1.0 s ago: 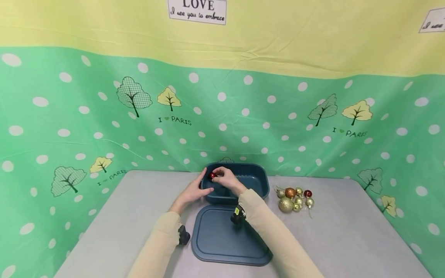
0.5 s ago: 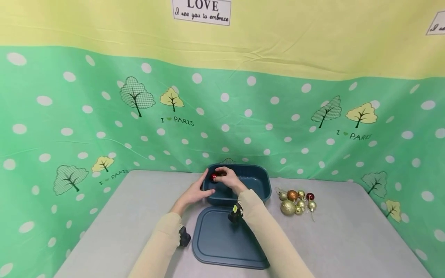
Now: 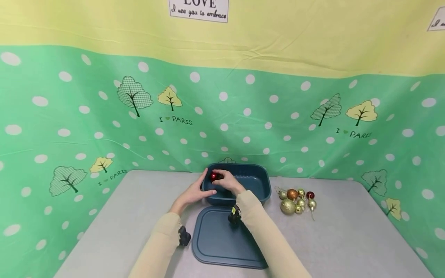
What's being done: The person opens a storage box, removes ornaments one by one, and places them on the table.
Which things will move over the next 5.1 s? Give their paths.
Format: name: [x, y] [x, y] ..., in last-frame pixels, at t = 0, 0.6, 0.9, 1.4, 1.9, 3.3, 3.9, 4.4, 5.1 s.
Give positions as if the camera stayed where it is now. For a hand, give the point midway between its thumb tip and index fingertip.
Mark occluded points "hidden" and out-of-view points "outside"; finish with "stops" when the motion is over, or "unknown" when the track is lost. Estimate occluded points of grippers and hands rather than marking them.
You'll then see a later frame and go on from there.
shiny red ball ornament: [214, 177] [216, 179] [216, 177] [217, 178] [217, 181] [247, 193] [269, 200] [287, 207] [304, 216]
right hand: [209, 178] [210, 181] [210, 179] [211, 178] [212, 182] [243, 194] [266, 201] [286, 209] [302, 218]

